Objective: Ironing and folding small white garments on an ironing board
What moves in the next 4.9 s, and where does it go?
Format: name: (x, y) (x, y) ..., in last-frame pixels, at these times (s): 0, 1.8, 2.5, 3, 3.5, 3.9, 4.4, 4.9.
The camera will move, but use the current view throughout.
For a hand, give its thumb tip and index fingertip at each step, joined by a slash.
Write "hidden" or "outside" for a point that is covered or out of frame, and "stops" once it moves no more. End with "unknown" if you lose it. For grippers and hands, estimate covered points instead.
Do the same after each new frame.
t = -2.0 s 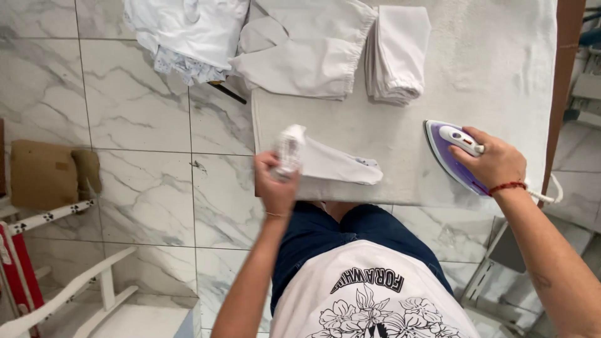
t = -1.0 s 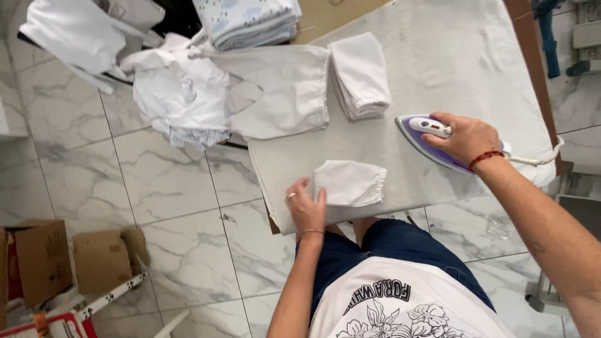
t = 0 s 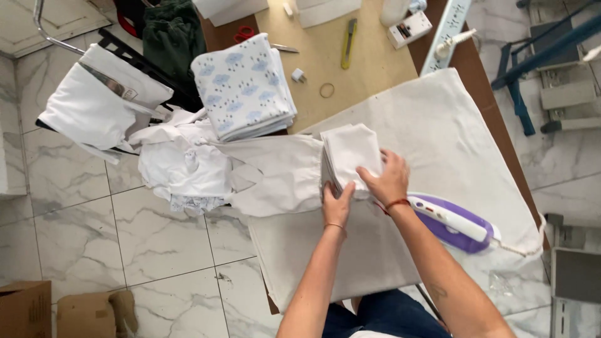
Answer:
stack of folded white garments: (347, 165) (301, 64) (284, 80) (281, 40) (282, 12) (247, 84) stops
small white baby pants: hidden (163, 132) (163, 132) (163, 132) (163, 132) (163, 132) (163, 132) (139, 140)
left hand: (355, 182)/(330, 181) (232, 99)/(223, 87) (237, 98)/(249, 100) (238, 111)/(226, 96) (216, 106)/(223, 114) (208, 119)/(215, 113) (195, 179)/(189, 173) (146, 161)/(148, 163)

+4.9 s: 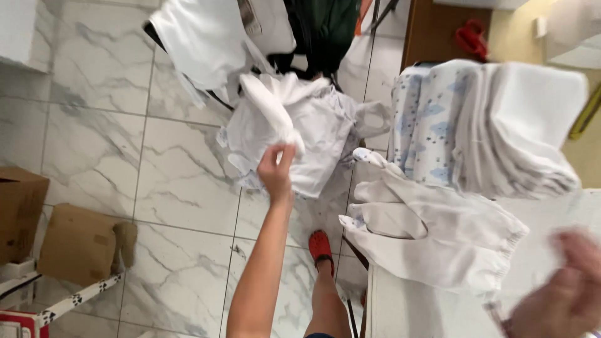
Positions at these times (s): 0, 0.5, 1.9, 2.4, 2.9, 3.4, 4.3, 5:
small white baby pants: (277, 108) outside outside (471, 260) (439, 230) stops
small white T-shirt: (293, 141) (293, 141) (293, 141) (293, 141) (285, 135) (285, 130) outside outside
left hand: (291, 146)/(289, 149) outside outside (290, 271)/(290, 263) (297, 182)/(294, 188) (283, 173)/(284, 179) outside outside

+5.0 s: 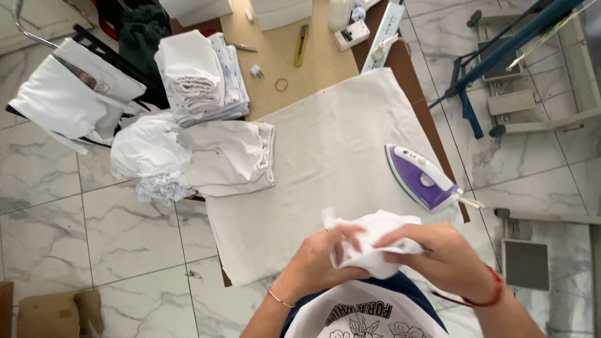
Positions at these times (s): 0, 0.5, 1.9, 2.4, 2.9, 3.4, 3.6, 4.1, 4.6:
purple and white iron: (422, 178) (422, 178) (422, 178) (422, 178) (405, 170) (337, 166) (356, 206) (322, 169) (310, 155)
small white T-shirt: (374, 244) (350, 175) (354, 129) (340, 182) stops
left hand: (368, 277)/(350, 246) (247, 156)/(248, 162) (288, 204)/(290, 198) (316, 255)/(314, 255) (310, 254)/(307, 247) (312, 255)/(308, 247) (308, 255)/(307, 250) (310, 249)/(307, 255) (305, 257)/(305, 260)
right hand: (385, 255)/(379, 247) (436, 125)/(446, 117) (486, 165)/(480, 161) (417, 209)/(412, 200) (411, 169)/(426, 151) (352, 181)/(344, 163) (375, 229)/(360, 216) (330, 186)/(322, 167) (318, 169)/(315, 151)

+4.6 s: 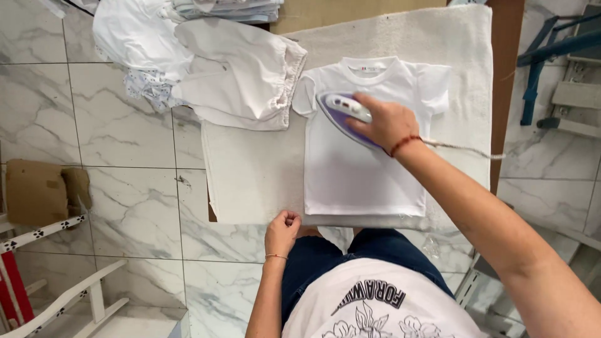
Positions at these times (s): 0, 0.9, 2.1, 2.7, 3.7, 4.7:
purple and white iron: (352, 117) (403, 152) (411, 96) (398, 116) (386, 126) (344, 128)
left hand: (301, 218)/(300, 219) (299, 209)/(297, 210) (340, 156)/(334, 133) (333, 154)/(326, 131) (314, 159)/(309, 139) (280, 176)/(271, 158)
right hand: (348, 128)/(352, 102) (392, 163)/(394, 135) (410, 87)/(424, 74) (388, 109)/(405, 94) (380, 120)/(398, 102) (332, 143)/(327, 118)

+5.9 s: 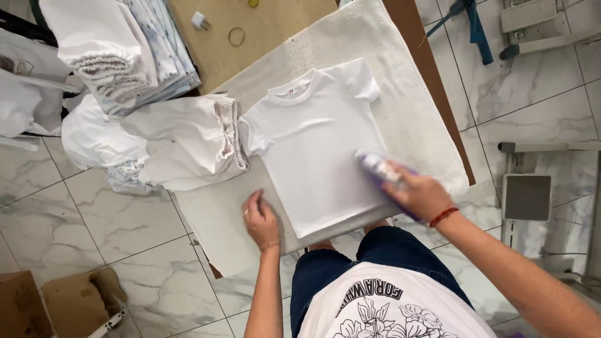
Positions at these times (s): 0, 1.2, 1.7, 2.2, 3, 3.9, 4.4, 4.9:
purple and white iron: (387, 178) (478, 186) (478, 186) (428, 152) (311, 162) (280, 197) (312, 228) (371, 159)
small white T-shirt: (317, 152) (364, 176) (326, 137) (325, 169) stops
left hand: (263, 203)/(260, 190) (276, 197)/(268, 190) (267, 237)/(277, 237) (275, 239)/(269, 229) (279, 247)/(278, 248) stops
right hand: (388, 191)/(387, 164) (408, 118)/(405, 110) (442, 185)/(420, 191) (432, 154)/(455, 130) (313, 161)/(310, 139) (285, 198)/(270, 180) (315, 233)/(297, 216) (360, 147)/(380, 129)

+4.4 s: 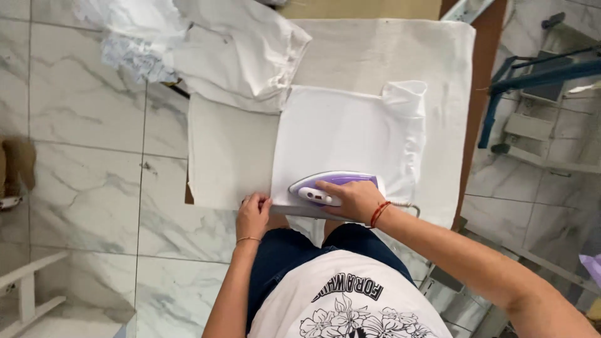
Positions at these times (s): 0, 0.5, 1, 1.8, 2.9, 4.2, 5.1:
purple and white iron: (331, 191) (412, 158) (408, 153) (322, 137) (451, 179) (459, 181) (459, 181)
small white T-shirt: (347, 148) (347, 148) (347, 148) (347, 148) (347, 148) (353, 171) (351, 172)
left hand: (270, 199)/(266, 200) (273, 199)/(268, 201) (271, 199)/(267, 201) (272, 199)/(268, 201) (283, 202)/(279, 191) (286, 162)/(275, 156) (295, 221)/(278, 219)
right hand: (325, 199)/(318, 174) (409, 142)/(428, 137) (409, 138)/(427, 135) (314, 128)/(332, 113) (452, 172)/(473, 163) (404, 226)/(406, 231) (409, 237)/(414, 236)

